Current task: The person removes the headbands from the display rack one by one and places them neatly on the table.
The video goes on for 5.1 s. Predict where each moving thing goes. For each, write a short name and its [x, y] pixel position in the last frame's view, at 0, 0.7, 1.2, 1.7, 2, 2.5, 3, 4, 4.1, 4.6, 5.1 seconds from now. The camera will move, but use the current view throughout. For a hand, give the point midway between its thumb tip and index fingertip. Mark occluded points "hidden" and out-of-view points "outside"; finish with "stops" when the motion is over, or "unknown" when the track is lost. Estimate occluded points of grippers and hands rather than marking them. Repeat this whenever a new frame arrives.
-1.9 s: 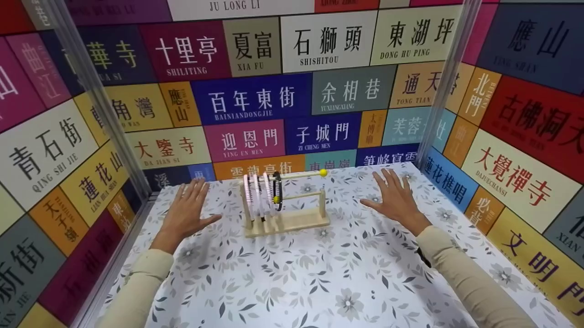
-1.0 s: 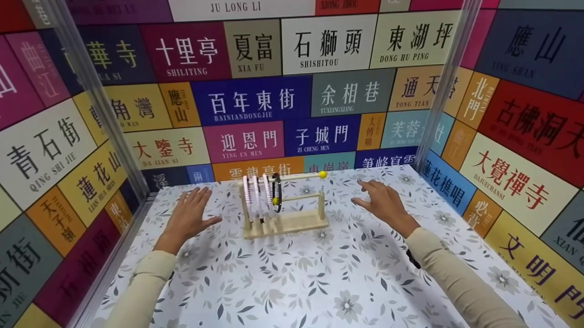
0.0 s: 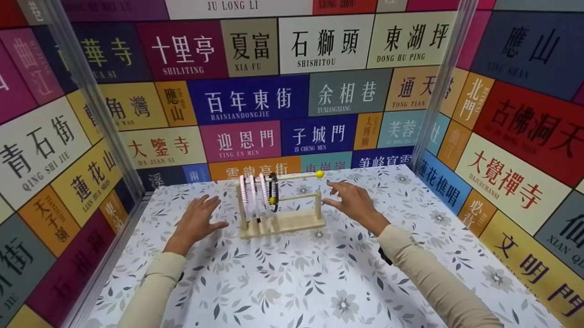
black headband: [274, 192] [274, 192] [274, 192] [274, 192] [274, 192] [274, 192] [274, 191] [274, 188] [274, 188] [281, 183] [291, 180]
left hand: [231, 208] [239, 212] [244, 218] [248, 221] [252, 221] stops
right hand: [331, 189] [306, 193] [293, 199] [284, 204] [282, 204] [281, 205] [281, 203] [287, 201] [288, 201] [294, 196] [303, 192]

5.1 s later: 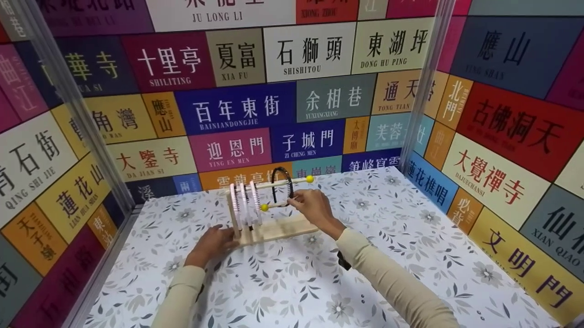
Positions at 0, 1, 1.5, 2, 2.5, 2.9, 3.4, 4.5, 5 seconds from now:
black headband: [282, 186] [301, 177] [315, 169] [329, 177] [332, 192] [328, 201] [328, 204] [328, 213] [328, 213]
right hand: [294, 197] [315, 184] [330, 178] [345, 179] [349, 191] [347, 197] [347, 198] [353, 201] [354, 198]

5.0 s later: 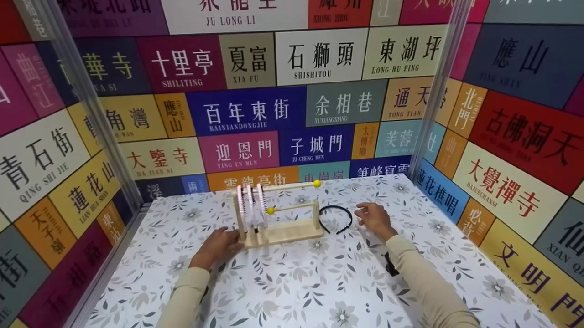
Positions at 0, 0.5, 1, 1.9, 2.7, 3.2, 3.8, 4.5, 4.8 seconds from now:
right hand: [361, 205] [358, 198] [343, 195] [315, 200] [282, 206] [273, 209] stops

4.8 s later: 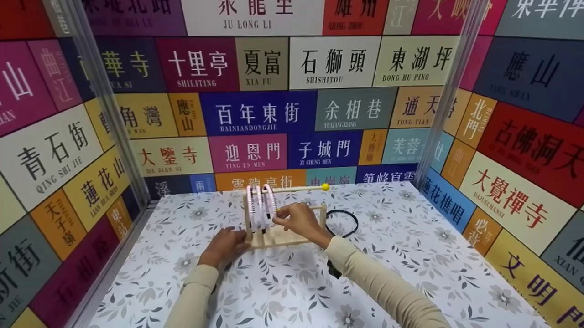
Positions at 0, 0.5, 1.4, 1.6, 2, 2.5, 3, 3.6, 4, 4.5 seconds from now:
pale pink headband: [270, 204] [273, 196] [281, 190] [281, 190] [285, 186] [296, 183] [308, 179] [319, 176] [329, 174] [342, 176]
right hand: [279, 214] [282, 208] [290, 203] [291, 203] [296, 200] [308, 197] [320, 193] [333, 190] [340, 188] [353, 190]

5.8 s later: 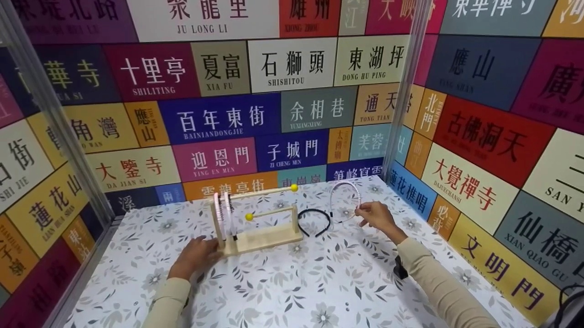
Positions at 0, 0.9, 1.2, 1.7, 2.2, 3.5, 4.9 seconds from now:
pale pink headband: [345, 200] [349, 214] [347, 216] stops
right hand: [361, 207] [371, 213] [370, 213] [371, 215] [372, 214] [338, 194] [273, 198]

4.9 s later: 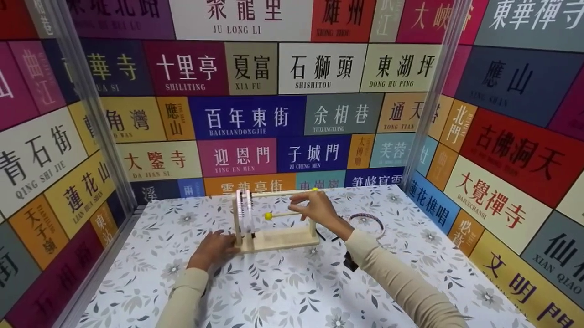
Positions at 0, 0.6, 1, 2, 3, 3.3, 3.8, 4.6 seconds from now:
pale pink headband: [249, 212] [249, 212] [249, 212] [249, 211] [255, 198] [256, 194] [262, 189] [276, 186]
right hand: [294, 200] [263, 205] [258, 208] [257, 213] [269, 203] [271, 199] [278, 195] [294, 192]

